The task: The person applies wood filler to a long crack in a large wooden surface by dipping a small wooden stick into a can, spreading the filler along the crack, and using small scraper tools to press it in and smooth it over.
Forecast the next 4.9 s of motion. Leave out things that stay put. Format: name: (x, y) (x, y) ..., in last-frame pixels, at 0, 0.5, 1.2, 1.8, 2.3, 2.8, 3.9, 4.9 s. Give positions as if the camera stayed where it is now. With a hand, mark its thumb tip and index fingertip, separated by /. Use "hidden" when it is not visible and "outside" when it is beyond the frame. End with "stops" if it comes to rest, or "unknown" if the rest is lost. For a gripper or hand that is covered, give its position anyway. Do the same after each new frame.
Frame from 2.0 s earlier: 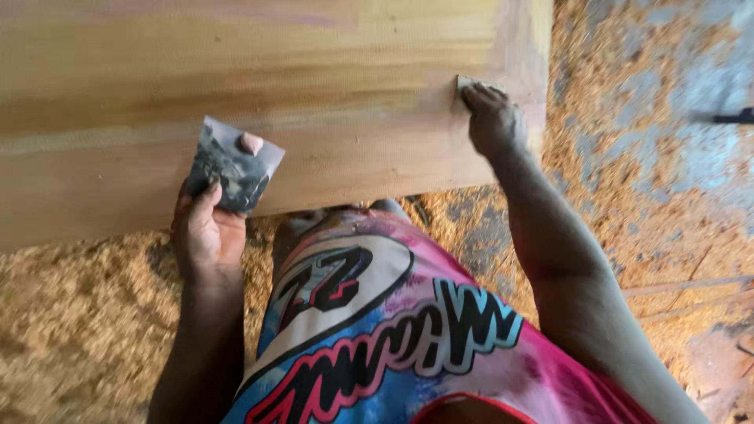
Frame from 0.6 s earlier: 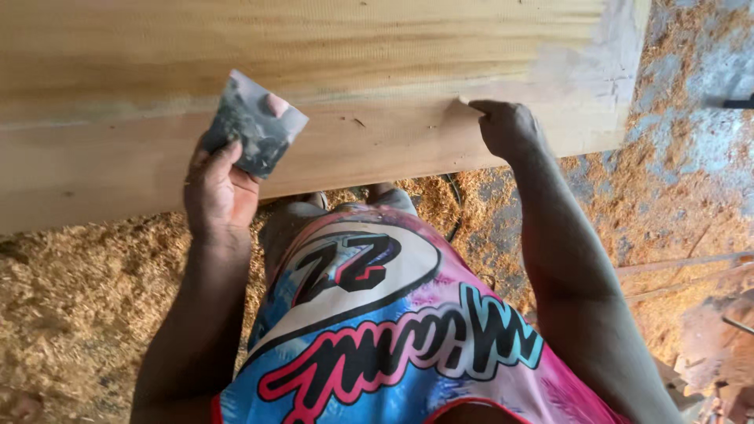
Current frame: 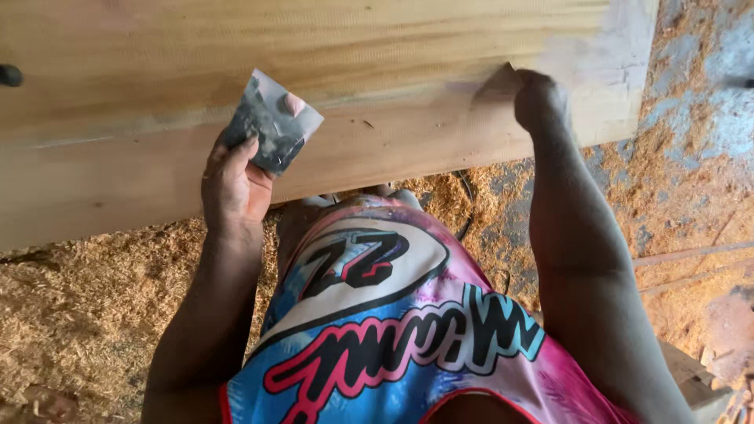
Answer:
wide dark putty-stained scraper blade: (270, 122) (270, 116) (237, 126) (226, 126) (222, 138) (226, 127) (307, 142) (305, 160)
small metal scraper blade: (509, 78) (438, 98) (418, 93) (394, 116) (412, 79) (391, 122) (354, 138) (412, 81)
left hand: (252, 143)/(250, 120) (250, 140)/(249, 119) (215, 147)/(211, 128) (204, 149)/(198, 126) (195, 154)/(190, 124) (206, 146)/(202, 126) (298, 190)/(298, 157) (287, 162)/(289, 153)
right hand: (524, 88)/(506, 66) (449, 110)/(432, 93) (431, 106)/(414, 88) (416, 115)/(399, 101) (409, 96)/(384, 81) (404, 123)/(383, 112) (362, 121)/(346, 115) (428, 79)/(412, 76)

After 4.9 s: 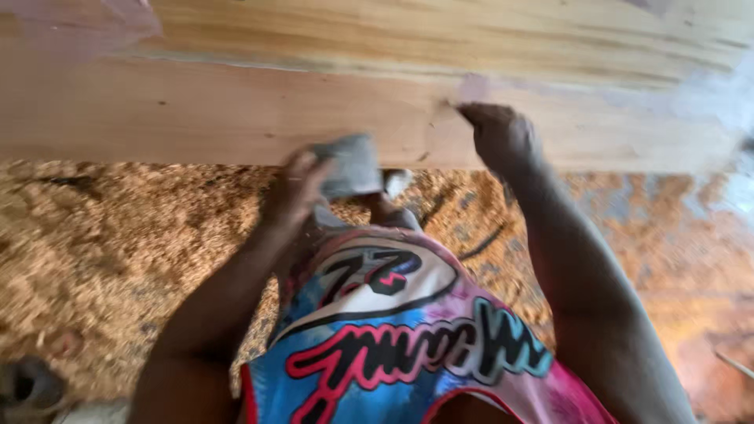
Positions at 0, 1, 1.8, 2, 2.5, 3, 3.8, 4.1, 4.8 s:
wide dark putty-stained scraper blade: (344, 166) (254, 150) (267, 160) (282, 160) (281, 141) (300, 133) (291, 131) (294, 130) (293, 137)
small metal scraper blade: (461, 111) (422, 120) (456, 134) (487, 114) (482, 117) (497, 104) (473, 111) (444, 122) (408, 137)
left hand: (328, 165)/(329, 157) (238, 163)/(231, 142) (253, 172)/(252, 156) (266, 170)/(264, 150) (267, 154)/(270, 132) (282, 148)/(283, 127) (275, 144)/(279, 123) (277, 144)/(282, 126) (278, 152)/(280, 122)
right hand: (477, 112)/(462, 106) (438, 123)/(422, 119) (479, 142)/(455, 130) (485, 129)/(467, 114) (483, 130)/(468, 117) (509, 120)/(496, 109) (487, 127)/(476, 112) (452, 136)/(437, 122) (434, 140)/(413, 122)

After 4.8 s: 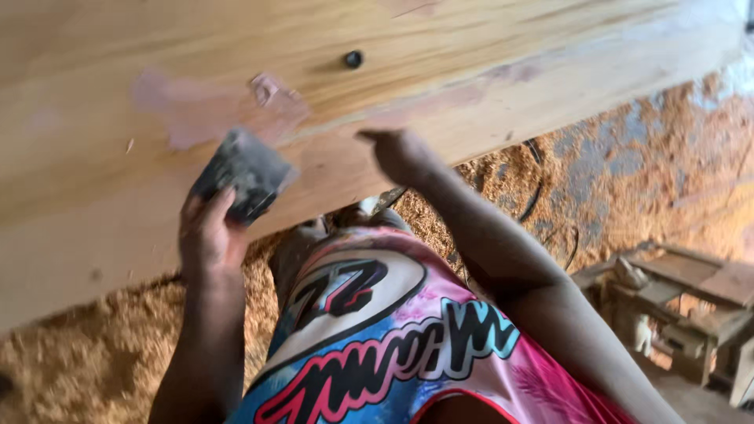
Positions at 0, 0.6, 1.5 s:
small metal scraper blade: (368, 137) (533, 101) (442, 137)
left hand: (230, 195)/(226, 165) (263, 185)/(265, 160) (222, 188)/(221, 166)
right hand: (394, 131)/(368, 119) (531, 113)/(529, 96) (455, 141)/(445, 132)

